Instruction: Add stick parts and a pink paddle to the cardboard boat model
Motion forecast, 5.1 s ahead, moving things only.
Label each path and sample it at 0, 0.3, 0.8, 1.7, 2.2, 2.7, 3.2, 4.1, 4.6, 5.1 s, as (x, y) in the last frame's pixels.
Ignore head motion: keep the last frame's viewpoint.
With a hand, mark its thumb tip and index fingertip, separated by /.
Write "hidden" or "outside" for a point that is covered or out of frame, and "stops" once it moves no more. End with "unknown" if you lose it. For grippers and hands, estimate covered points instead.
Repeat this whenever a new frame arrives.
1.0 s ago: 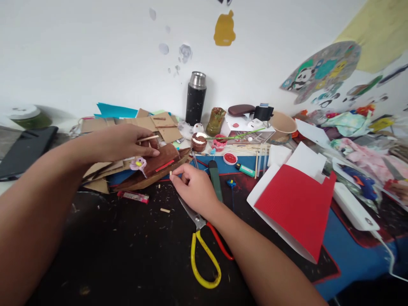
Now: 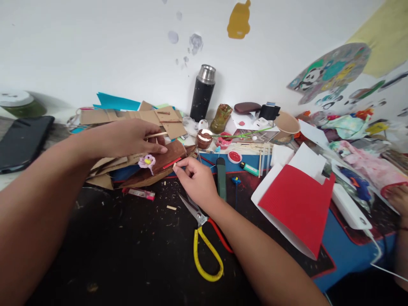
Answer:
short wooden stick piece: (175, 165) (174, 165) (174, 165) (175, 166) (175, 166) (176, 167) (174, 174) (169, 203) (169, 203) (167, 208)
right hand: (173, 167)/(174, 170) (174, 167)/(175, 171) (174, 167)/(174, 169) (176, 168)/(174, 170) (175, 169)/(174, 171) (175, 170)/(175, 170) (174, 177)/(173, 178) (176, 202)/(178, 204) (171, 209)/(175, 204) (171, 208)/(174, 205)

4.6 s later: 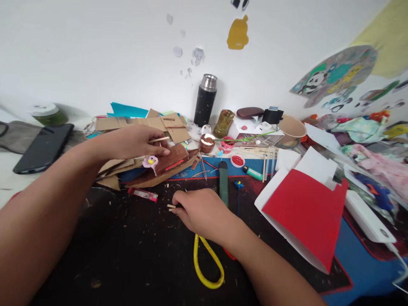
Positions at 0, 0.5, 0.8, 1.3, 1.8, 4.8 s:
brown cardboard boat model with flower: (166, 162) (164, 162) (164, 161) (164, 162) (165, 162) (172, 168)
long wooden stick: (158, 139) (157, 139) (155, 137) (155, 137) (156, 138) (167, 152)
short wooden stick piece: (171, 206) (169, 211) (169, 208) (168, 203) (174, 195) (182, 174)
left hand: (166, 152)/(162, 152) (166, 152)/(163, 152) (166, 150)/(159, 151) (166, 147)/(158, 150) (166, 149)/(160, 150) (172, 159)/(168, 160)
right hand: (173, 211)/(178, 206) (173, 210)/(176, 208) (172, 211)/(173, 210) (175, 203)/(175, 203) (178, 194)/(180, 193) (182, 176)/(184, 178)

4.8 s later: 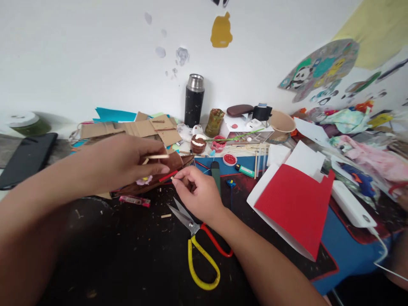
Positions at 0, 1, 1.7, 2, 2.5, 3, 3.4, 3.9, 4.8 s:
long wooden stick: (156, 157) (166, 168) (166, 167) (167, 169) (156, 151) (154, 149) stops
short wooden stick piece: (173, 178) hidden hidden hidden (171, 184) (171, 179) (169, 174) (169, 173) (172, 170)
left hand: (161, 164)/(158, 165) (173, 173)/(174, 172) (174, 173)/(174, 170) (172, 175)/(173, 174) (162, 154)/(159, 156) (162, 155)/(159, 157) (157, 154)/(154, 157) (159, 154)/(155, 158) (161, 157)/(157, 158)
right hand: (173, 180)/(176, 182) (169, 181)/(172, 179) (169, 181)/(172, 180) (168, 182)/(171, 182) (170, 187)/(172, 191) (169, 182)/(170, 186) (169, 177)/(168, 177) (168, 176)/(167, 176) (169, 172)/(169, 174)

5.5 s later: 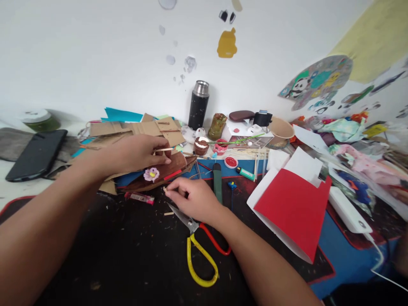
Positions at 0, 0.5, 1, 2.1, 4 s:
brown cardboard boat model with flower: (166, 172) (166, 171) (166, 171) (166, 171) (171, 151)
long wooden stick: (161, 150) (145, 139) hidden (121, 187) (100, 205)
left hand: (167, 158)/(165, 158) (166, 144)/(158, 146) unknown
right hand: (166, 192)/(166, 194) (165, 215)/(169, 212) (177, 195)/(177, 192) (195, 173)/(195, 174) (191, 160)/(187, 160)

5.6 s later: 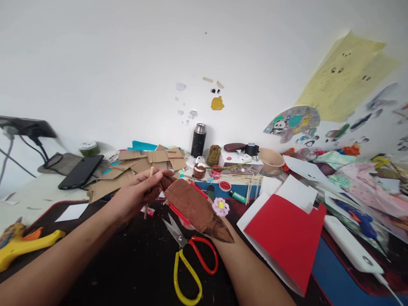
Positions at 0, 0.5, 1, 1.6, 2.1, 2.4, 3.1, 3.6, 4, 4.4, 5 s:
brown cardboard boat model with flower: (191, 207) (165, 187) (162, 183) (164, 182) (162, 181) (161, 181) (161, 182) (167, 183) (176, 183) (175, 184) (176, 190)
long wooden stick: (148, 194) (120, 197) (117, 203) (113, 204) (120, 209) (125, 202) (125, 200) (123, 205) (125, 199) (128, 198) (140, 184)
left hand: (164, 172)/(172, 176) (138, 169)/(142, 177) (131, 173)/(134, 183) (131, 174)/(140, 182) (144, 169)/(142, 176) (149, 169)/(140, 174) (148, 170)/(140, 175) (149, 175)/(143, 180) (158, 182)/(154, 185) (158, 182)/(153, 186) (151, 184)/(150, 189)

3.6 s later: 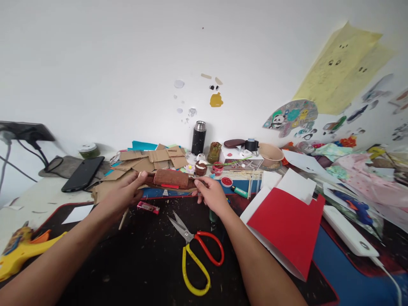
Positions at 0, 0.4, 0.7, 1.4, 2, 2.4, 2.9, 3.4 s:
brown cardboard boat model with flower: (171, 181) (179, 181) (178, 182) (179, 188) stops
long wooden stick: (129, 204) (131, 198) (133, 197) (144, 183) (147, 184) (142, 181) (143, 189) (126, 216)
left hand: (153, 175)/(147, 179) (162, 181)/(158, 183) (161, 180)/(157, 185) (154, 183)/(153, 188) (154, 186)/(154, 190) (150, 181)/(149, 186) (144, 193)/(146, 193) (142, 200)/(134, 200)
right hand: (191, 179)/(191, 181) (201, 179)/(199, 181) (203, 179)/(201, 178) (202, 183)/(201, 181) (204, 183)/(201, 180) (203, 177)/(200, 179) (186, 190)/(180, 191) (177, 198)/(172, 200)

